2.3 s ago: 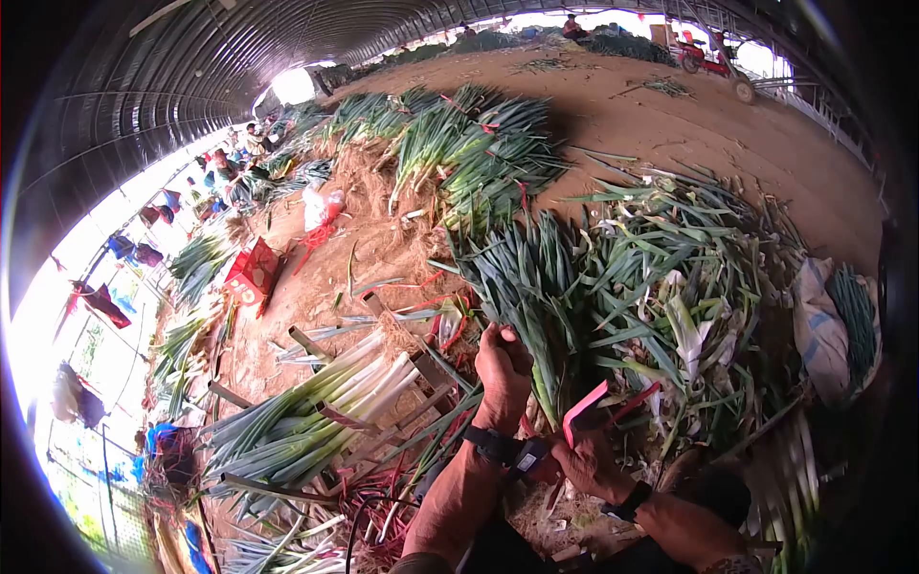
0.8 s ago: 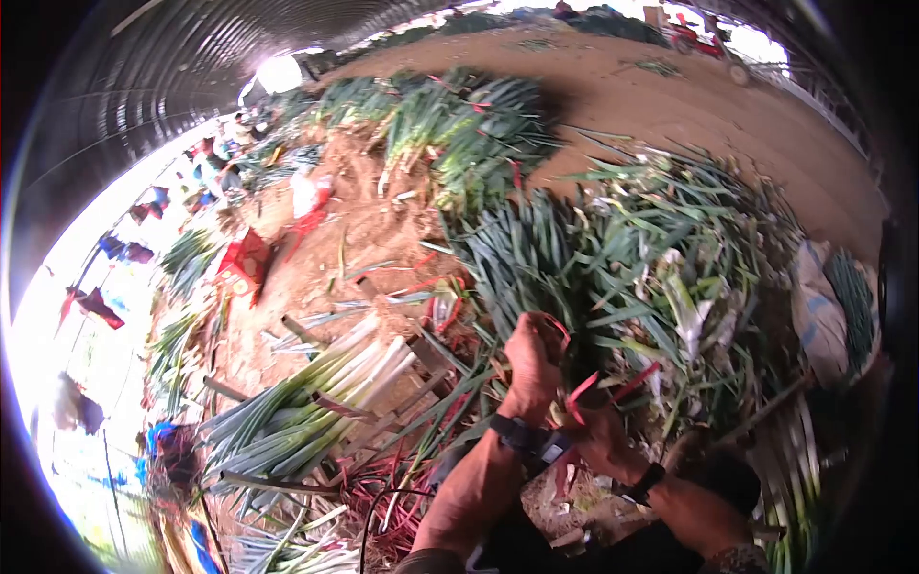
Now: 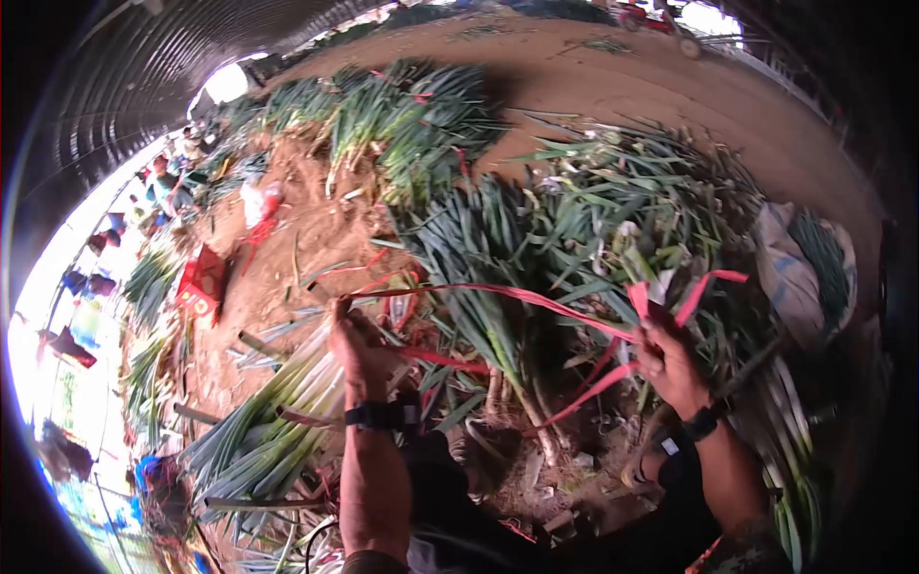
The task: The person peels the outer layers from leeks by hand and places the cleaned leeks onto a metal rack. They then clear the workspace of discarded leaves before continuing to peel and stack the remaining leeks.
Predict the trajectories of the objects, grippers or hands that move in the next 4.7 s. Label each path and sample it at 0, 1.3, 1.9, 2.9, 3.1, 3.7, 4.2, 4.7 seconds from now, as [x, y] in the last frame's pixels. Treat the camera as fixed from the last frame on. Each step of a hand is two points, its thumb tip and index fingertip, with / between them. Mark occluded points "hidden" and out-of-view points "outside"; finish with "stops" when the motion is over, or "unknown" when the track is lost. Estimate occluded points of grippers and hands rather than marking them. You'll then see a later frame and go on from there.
red plastic tie strip: [514, 294] [567, 332] [432, 421] hidden hidden hidden hidden hidden
large leek with green leaves: [505, 352] [505, 352] [505, 352] [505, 352] [505, 352] [511, 365] [484, 317] [477, 248]
left hand: [339, 301]/[352, 295] [412, 371]/[419, 369] [320, 498]/[317, 499] [377, 320]/[410, 298] [417, 300]/[436, 292] [369, 299]/[389, 299] [410, 291]/[429, 291] [488, 301]/[496, 309]
right hand: [650, 324]/[642, 312] [706, 266]/[695, 262] [545, 347]/[534, 310] [689, 305]/[668, 297] [635, 334]/[618, 335] [532, 456]/[556, 433] [538, 390]/[528, 403] [568, 420]/[569, 391]

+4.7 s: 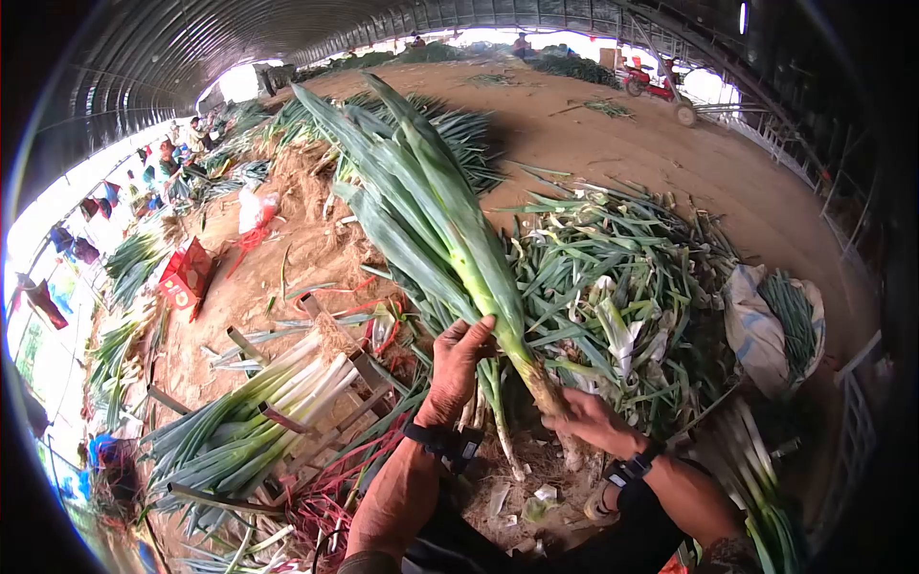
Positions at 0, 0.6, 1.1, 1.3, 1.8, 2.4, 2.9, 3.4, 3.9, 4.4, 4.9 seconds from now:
large leek with green leaves: [474, 280] [519, 304] [440, 313] [448, 305] [488, 280] [543, 251] [498, 278] [501, 283] [492, 291] [468, 293] [509, 271]
left hand: [488, 319]/[492, 328] [543, 331]/[538, 331] [429, 295]/[445, 303] [457, 302]/[464, 308] [470, 295]/[489, 292] [540, 322]/[532, 301] [523, 310]/[514, 311] [577, 421]/[592, 407] [486, 286]/[477, 291] [479, 307]/[483, 305] [477, 308]/[484, 308]
right hand: [546, 428]/[546, 406] [564, 358]/[560, 348] [611, 377]/[618, 381] [579, 378]/[589, 358] [542, 381]/[534, 394] [585, 351]/[571, 365] [562, 367]/[561, 372] [564, 367]/[567, 366] [562, 370]/[566, 369] [560, 377]/[575, 355] [559, 361]/[549, 368]

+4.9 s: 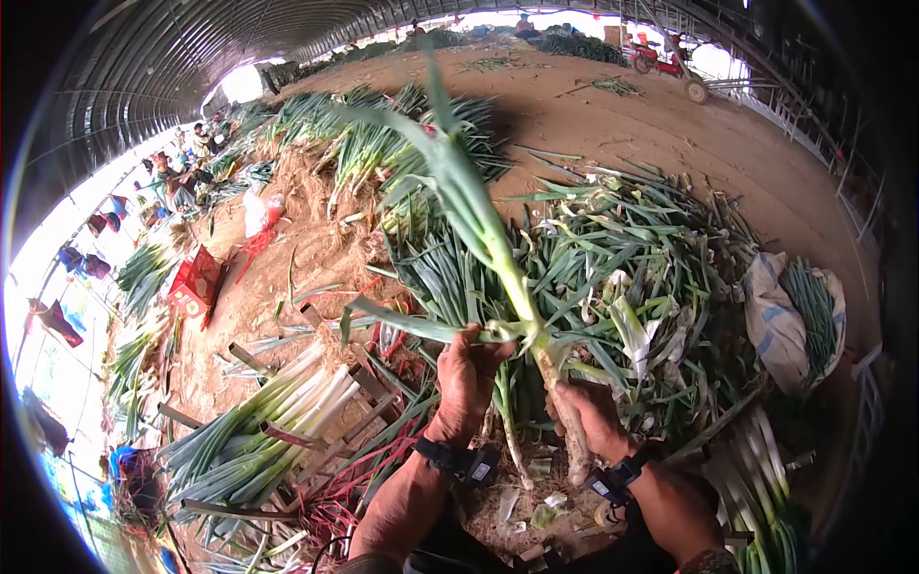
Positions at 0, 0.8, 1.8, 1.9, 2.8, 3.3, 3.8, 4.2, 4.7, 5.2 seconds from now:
large leek with green leaves: [510, 280] [473, 299] [457, 304] [453, 311] [387, 309] [390, 319] [409, 328] [377, 326] [393, 332] [376, 339]
left hand: [469, 330]/[478, 329] [494, 325]/[494, 319] [476, 314]/[484, 311] [474, 320]/[484, 318] [385, 311]/[401, 295] [398, 330]/[413, 322] [419, 335]/[420, 330] [386, 321]/[391, 320] [401, 331]/[403, 322] [373, 325]/[375, 319]
right hand: [561, 388]/[551, 392] [568, 390]/[582, 367] [542, 412]/[546, 386] [536, 413]/[543, 382] [518, 448]/[519, 430] [474, 416]/[476, 411] [503, 489]/[508, 483] [506, 481]/[506, 467] [465, 428]/[462, 411] [544, 515]/[552, 507]

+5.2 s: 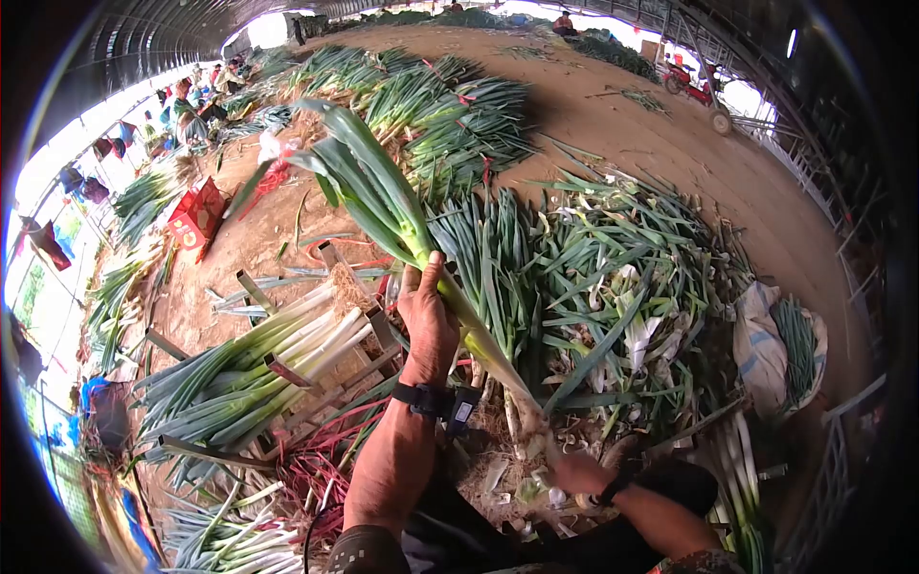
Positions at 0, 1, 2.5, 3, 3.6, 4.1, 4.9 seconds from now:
large leek with green leaves: [434, 270] [415, 264] [425, 300] [429, 282] [441, 273] [451, 276] [414, 288]
left hand: [434, 255]/[434, 250] [410, 242]/[401, 234] [416, 265]/[417, 263] [397, 251]/[418, 247] [413, 251]/[432, 246] [421, 254]/[447, 252] [366, 263]/[397, 235]
right hand: [546, 480]/[553, 474] [525, 482]/[521, 464] [566, 497]/[568, 498] [623, 443]/[625, 422] [550, 385]/[559, 377] [559, 383]/[564, 377] [577, 406]/[575, 392]

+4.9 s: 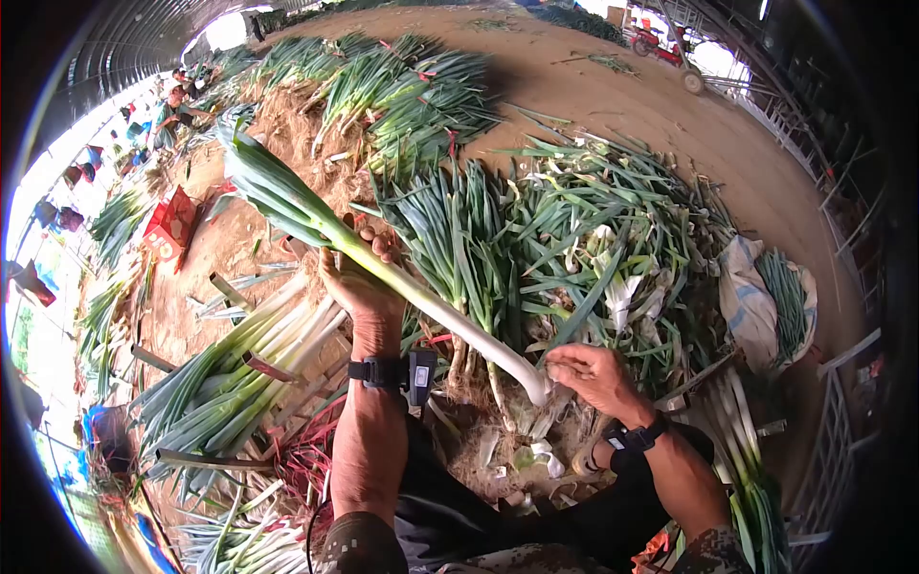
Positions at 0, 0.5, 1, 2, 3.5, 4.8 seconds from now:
large leek with green leaves: [373, 265] [370, 270] [368, 282] [359, 285] [375, 282] [387, 278]
left hand: [322, 247]/[351, 214] [322, 254]/[347, 226] [317, 251]/[343, 225] [306, 256]/[327, 233] [326, 251]/[345, 233] [340, 249]/[380, 239]
right hand: [555, 372]/[552, 357] [541, 377]/[542, 369] [554, 398]/[557, 386] [530, 383]/[527, 372] [545, 365]/[545, 362] [544, 368]/[546, 368]

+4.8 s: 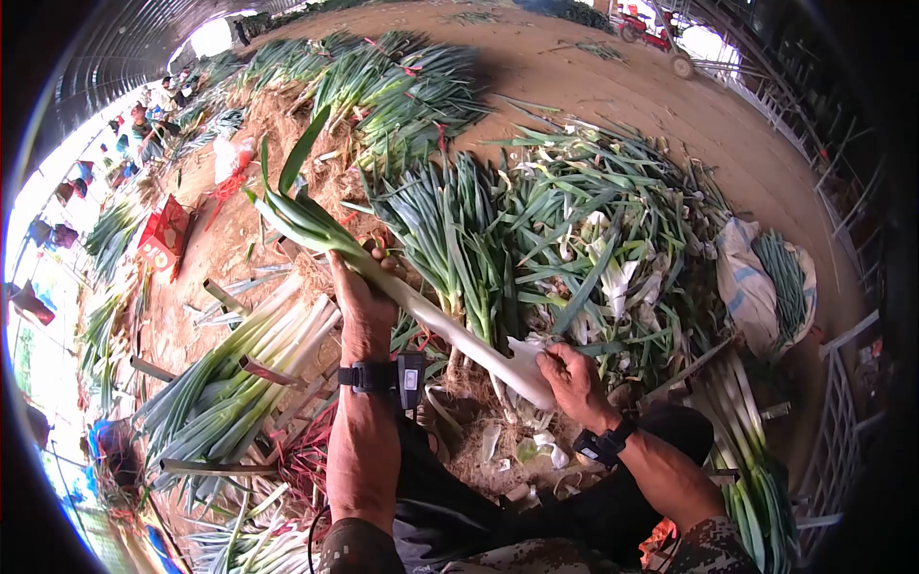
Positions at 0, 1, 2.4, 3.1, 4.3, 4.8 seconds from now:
large leek with green leaves: [376, 276] [352, 286] [369, 257] [370, 248] [409, 238] [429, 237]
left hand: [328, 249]/[367, 236] [319, 244]/[330, 231] [333, 242]/[382, 239] [332, 237]/[362, 217] [377, 230]/[412, 219] [410, 235]/[416, 211]
right hand: [540, 359]/[543, 359] [522, 382]/[518, 366] [466, 352]/[474, 344] [506, 434]/[509, 424] [502, 334]/[508, 325] [489, 329]/[500, 314]

